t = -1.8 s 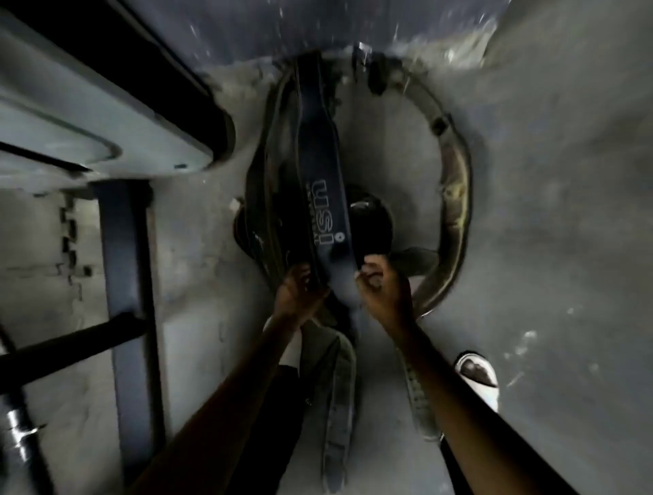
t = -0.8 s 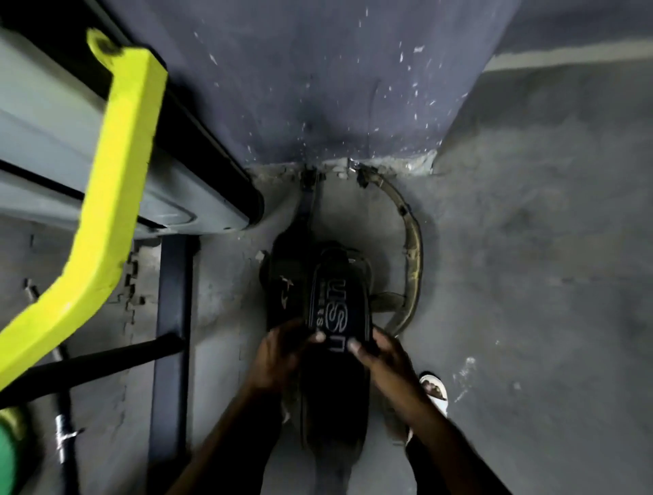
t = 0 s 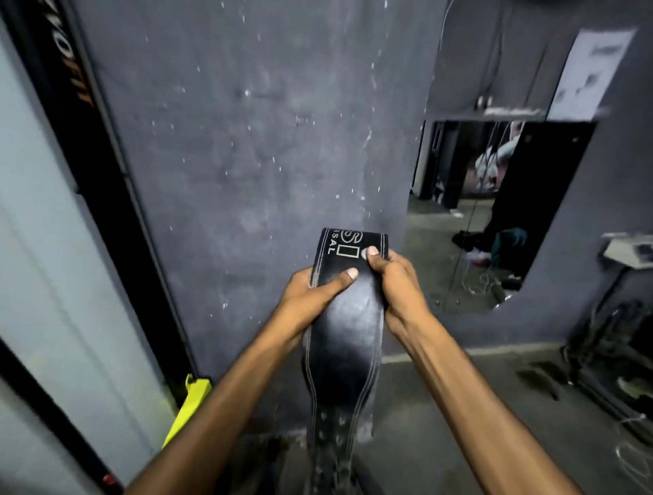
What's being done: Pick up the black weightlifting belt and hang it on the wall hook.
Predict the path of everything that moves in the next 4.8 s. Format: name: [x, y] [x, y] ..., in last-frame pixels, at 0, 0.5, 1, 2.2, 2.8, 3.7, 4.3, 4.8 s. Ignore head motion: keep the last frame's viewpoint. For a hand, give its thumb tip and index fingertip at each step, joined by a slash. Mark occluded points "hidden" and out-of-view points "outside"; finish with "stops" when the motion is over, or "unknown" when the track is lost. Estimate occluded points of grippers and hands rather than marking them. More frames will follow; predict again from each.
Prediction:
black USI weightlifting belt: [347, 296] [367, 161] [367, 147] [359, 246] [359, 256] [328, 257] [316, 287] [339, 278]
left hand: [353, 277]/[351, 272] [368, 265]/[360, 258] [386, 13]/[385, 36] [387, 13]/outside [376, 44]/[362, 22] outside [327, 36]/[331, 89] [338, 83]/[331, 91]
right hand: [365, 257]/[352, 254] [410, 72]/[395, 76] [397, 214]/[391, 180] outside/[403, 0] outside [348, 255]/[344, 209] [366, 28]/[368, 40] [393, 11]/[360, 72]

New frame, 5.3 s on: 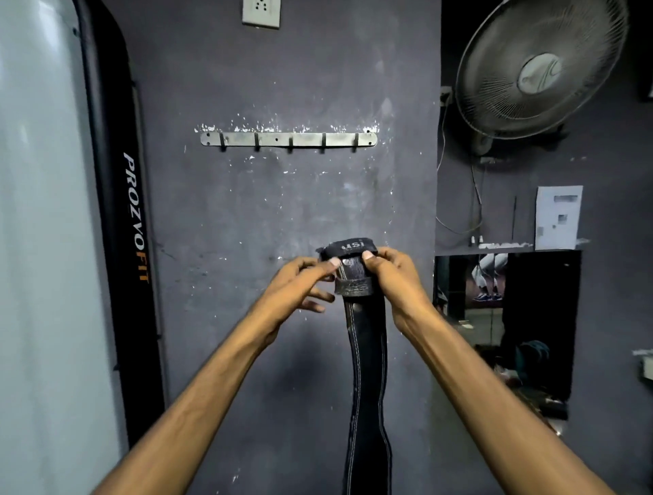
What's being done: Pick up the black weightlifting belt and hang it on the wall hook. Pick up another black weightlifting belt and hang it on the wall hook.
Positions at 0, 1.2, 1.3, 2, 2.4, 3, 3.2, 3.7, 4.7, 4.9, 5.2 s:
black USI weightlifting belt: [367, 418] [413, 274] [415, 273] [401, 164] stops
left hand: [336, 263]/[330, 264] [351, 167]/[337, 150] [353, 172]/[341, 153] [338, 323]/[330, 292] outside/[326, 467] outside outside outside outside outside outside
right hand: [366, 257]/[359, 258] [370, 171]/[369, 153] [372, 176]/[368, 162] [356, 303]/[360, 291] [357, 479]/[359, 461] outside outside outside outside outside outside

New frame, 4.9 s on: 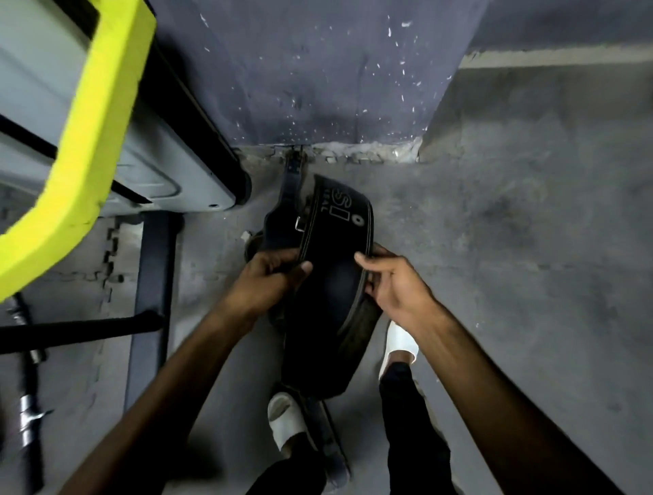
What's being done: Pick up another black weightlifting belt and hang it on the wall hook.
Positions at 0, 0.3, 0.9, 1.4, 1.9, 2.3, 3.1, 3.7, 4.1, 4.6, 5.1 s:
black USI belt with worn tan lining: [332, 265] [318, 264] hidden hidden hidden hidden hidden hidden hidden hidden hidden
left hand: [310, 267]/[319, 271] [271, 276]/[273, 292] unknown
right hand: [353, 259]/[344, 245] [332, 221]/[334, 203] unknown

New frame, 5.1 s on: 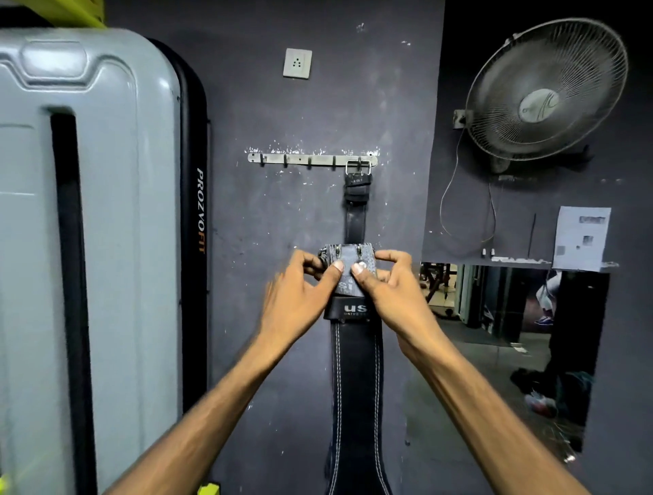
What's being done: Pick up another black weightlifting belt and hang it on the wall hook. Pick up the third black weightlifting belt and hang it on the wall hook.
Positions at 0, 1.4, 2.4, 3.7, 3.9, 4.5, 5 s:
black USI belt with worn tan lining: [356, 408] [323, 264] [208, 184] stops
left hand: [341, 263]/[322, 270] [323, 179]/[317, 162] [312, 217]/[313, 198] outside outside outside outside
right hand: [356, 266]/[373, 255] [333, 180]/[347, 166] [336, 215]/[344, 195] outside outside outside outside

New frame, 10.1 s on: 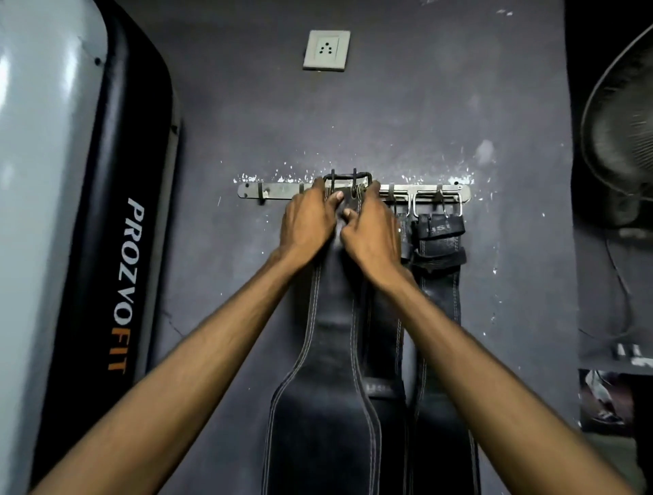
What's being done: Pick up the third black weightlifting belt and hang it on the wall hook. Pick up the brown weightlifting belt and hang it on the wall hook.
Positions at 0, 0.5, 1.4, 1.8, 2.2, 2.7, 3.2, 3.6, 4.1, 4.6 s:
black weightlifting belt with red logo: [324, 429] [333, 437] outside stops
left hand: [336, 192]/[324, 195] [335, 229]/[324, 201] outside/[266, 435] outside unknown
right hand: [346, 215]/[379, 179] [353, 241]/[362, 220] [343, 486]/[350, 424] outside unknown

